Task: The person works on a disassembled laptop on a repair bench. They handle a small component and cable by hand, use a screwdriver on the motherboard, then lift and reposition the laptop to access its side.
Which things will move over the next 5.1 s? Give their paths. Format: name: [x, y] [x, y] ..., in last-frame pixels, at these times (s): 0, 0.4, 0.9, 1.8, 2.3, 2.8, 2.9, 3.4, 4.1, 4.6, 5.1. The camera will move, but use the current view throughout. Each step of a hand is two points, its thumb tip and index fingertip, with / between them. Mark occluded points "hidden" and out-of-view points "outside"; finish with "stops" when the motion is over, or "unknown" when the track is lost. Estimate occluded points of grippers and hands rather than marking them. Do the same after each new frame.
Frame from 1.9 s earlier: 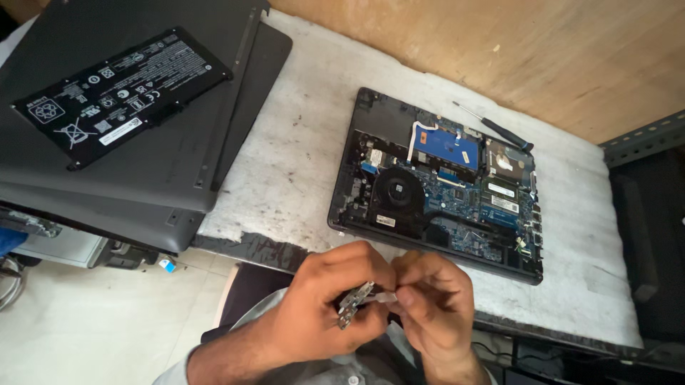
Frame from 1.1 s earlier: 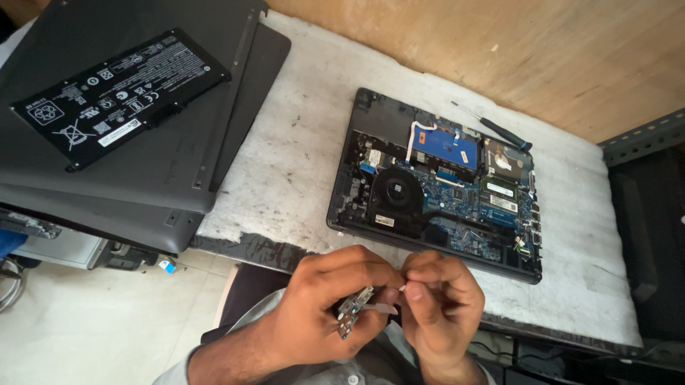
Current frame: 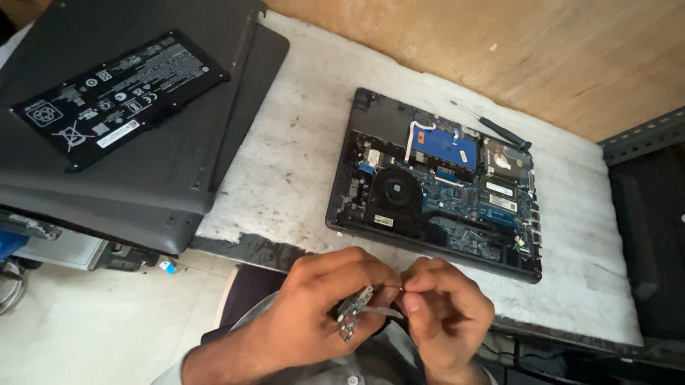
small blue circuit board with ribbon cable: [354, 311] [366, 328] [357, 315] [304, 256] [241, 185] [345, 201] [344, 207] [343, 195] [343, 203] [317, 196] [303, 246]
metal spudger: hidden hidden hidden hidden [395, 298] [538, 292] [537, 300] [516, 335] [402, 303] [421, 286] [439, 268]
left hand: [374, 311]/[392, 284] [381, 323]/[398, 292] [387, 297]/[399, 280] [340, 250]/[339, 251] [275, 193]/[284, 176] [340, 220]/[340, 202] [338, 224]/[337, 209] [348, 217]/[345, 198] [347, 226]/[328, 210] [341, 211]/[331, 203] [292, 249]/[345, 216]
right hand: [410, 298]/[414, 284] [414, 289]/[417, 282] [412, 291]/[413, 281] [334, 306]/[349, 277] [385, 302]/[376, 295] [459, 287]/[475, 295] [456, 292]/[473, 301] [482, 299]/[464, 319] [384, 256]/[382, 237] [432, 236]/[432, 221] [391, 257]/[397, 241]

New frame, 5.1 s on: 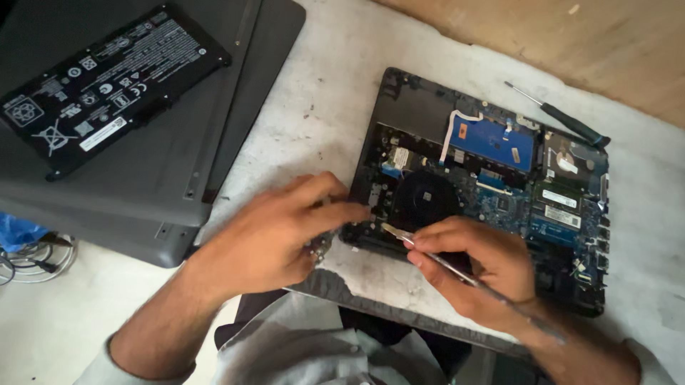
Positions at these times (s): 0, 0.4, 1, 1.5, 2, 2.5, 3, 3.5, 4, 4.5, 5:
small blue circuit board with ribbon cable: [319, 246] [323, 248] [322, 250] [323, 252] [325, 253] [324, 253] [320, 232] [332, 224] [333, 224] [329, 241] [331, 245]
metal spudger: [471, 280] [465, 290] [451, 285] [459, 285] [453, 285] [456, 281] [463, 267] [470, 196] [444, 198] [451, 183] [450, 189]
left hand: [308, 247]/[366, 216] [311, 250]/[369, 215] [312, 255]/[365, 220] [311, 250]/[369, 222] [316, 260]/[363, 225] [313, 256]/[368, 225] [316, 239]/[362, 207] [322, 234]/[358, 200] [328, 231]/[357, 198] [323, 250]/[368, 216] [323, 252]/[371, 218]
right hand: [416, 261]/[424, 246] [407, 265]/[411, 255] [399, 261]/[405, 255] [404, 263]/[410, 253] [400, 262]/[407, 255] [404, 261]/[409, 251] [407, 250]/[415, 240] [408, 212]/[409, 209] [387, 217]/[402, 211] [393, 208]/[402, 206] [390, 212]/[396, 209]

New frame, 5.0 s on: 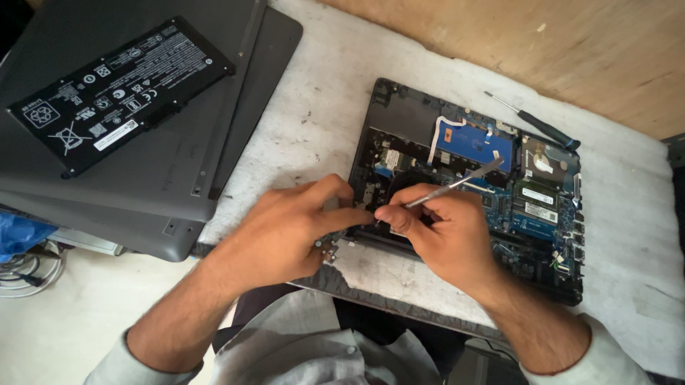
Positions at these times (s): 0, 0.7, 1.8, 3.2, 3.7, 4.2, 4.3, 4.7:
metal spudger: [439, 191] [442, 192] [436, 196] [452, 190] [433, 206] [440, 201] [444, 200] [449, 195]
left hand: [319, 254]/[365, 220] [320, 252]/[364, 218] [319, 253]/[363, 221] [318, 252]/[367, 217] [313, 245]/[350, 211] [318, 248]/[352, 215] stops
right hand: [382, 214]/[389, 211] [386, 212]/[391, 209] [377, 216]/[388, 213] [394, 207]/[397, 206] [371, 223]/[379, 213] [379, 219]/[384, 214] [381, 217]/[387, 212] [387, 213]/[396, 212]

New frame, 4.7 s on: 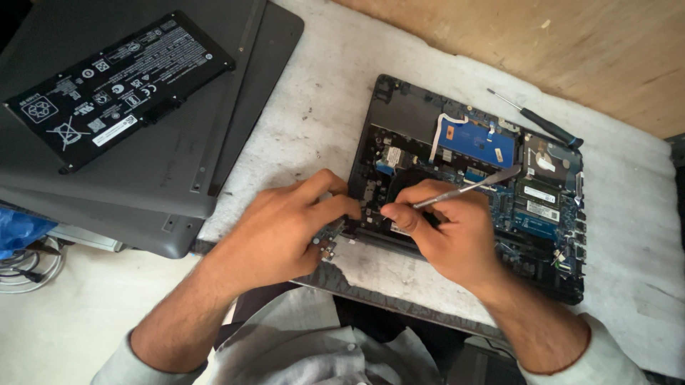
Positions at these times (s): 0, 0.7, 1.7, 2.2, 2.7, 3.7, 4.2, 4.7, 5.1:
small blue circuit board with ribbon cable: [327, 238] [324, 239] [335, 197] [348, 192] [369, 230] [399, 224] [402, 205] [406, 204] [404, 221]
metal spudger: [451, 194] [442, 199] [679, 217] [673, 195] [606, 216] stops
left hand: [317, 248]/[353, 215] [317, 250]/[355, 214] [328, 210]/[371, 151] [347, 213]/[387, 169] [329, 222]/[386, 230] [395, 279]/[437, 194] [374, 226]/[398, 148] [384, 228]/[403, 176] [384, 211]/[391, 199]
right hand: [388, 211]/[397, 211] [380, 217]/[389, 212] [666, 206]/[633, 209] [655, 161]/[643, 194] [593, 197]/[612, 210] [451, 221]/[441, 215] [450, 210]/[436, 204] [457, 189]/[442, 182] [438, 235]/[428, 212]

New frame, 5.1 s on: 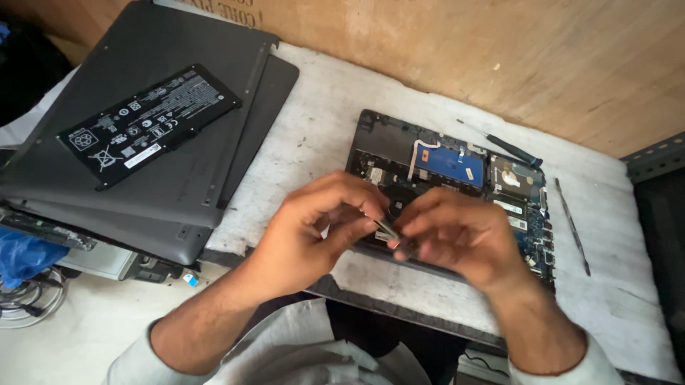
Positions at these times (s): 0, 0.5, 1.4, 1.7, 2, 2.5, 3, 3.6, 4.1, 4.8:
small blue circuit board with ribbon cable: [392, 234] [395, 201] [353, 207] [342, 198] [345, 200] [353, 205] [345, 200] stops
left hand: [373, 226]/[378, 214] [381, 260]/[380, 165] [330, 240]/[348, 168] [324, 229]/[337, 162] [330, 230]/[342, 166] [332, 237]/[349, 171] [329, 231]/[340, 165] [326, 232]/[334, 165] stops
right hand: [423, 248]/[414, 227] [403, 236]/[415, 228] [453, 206]/[443, 189] outside [528, 371]/[525, 372] [403, 209]/[392, 196] [373, 197]/[372, 180] [389, 195]/[371, 192] [376, 205]/[368, 198] [363, 226]/[366, 195]

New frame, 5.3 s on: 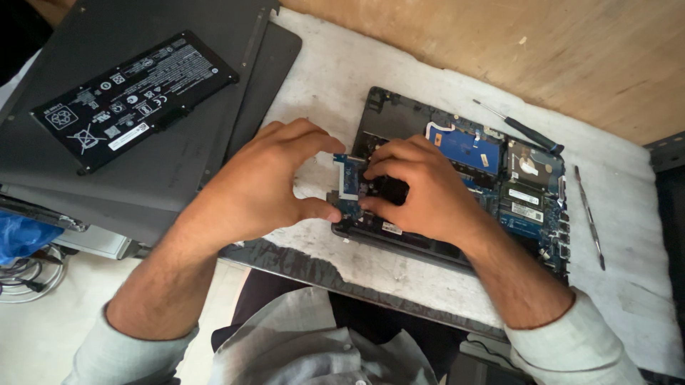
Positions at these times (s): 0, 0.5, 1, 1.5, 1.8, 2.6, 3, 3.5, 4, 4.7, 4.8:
small blue circuit board with ribbon cable: [347, 186] [358, 193] stops
left hand: [333, 221]/[341, 149] [338, 226]/[352, 156] [337, 222]/[351, 158] [339, 221]/[354, 159] [340, 221]/[355, 160] [342, 225]/[360, 161] stops
right hand: [366, 209]/[370, 180] [383, 183]/[375, 174] [387, 173]/[374, 168] [384, 172]/[371, 168] [381, 170]/[369, 167] [381, 172]/[369, 168] [381, 175]/[368, 168] [378, 181]/[369, 169] [374, 177]/[369, 170] [393, 172]/[371, 167] [391, 172]/[371, 167]

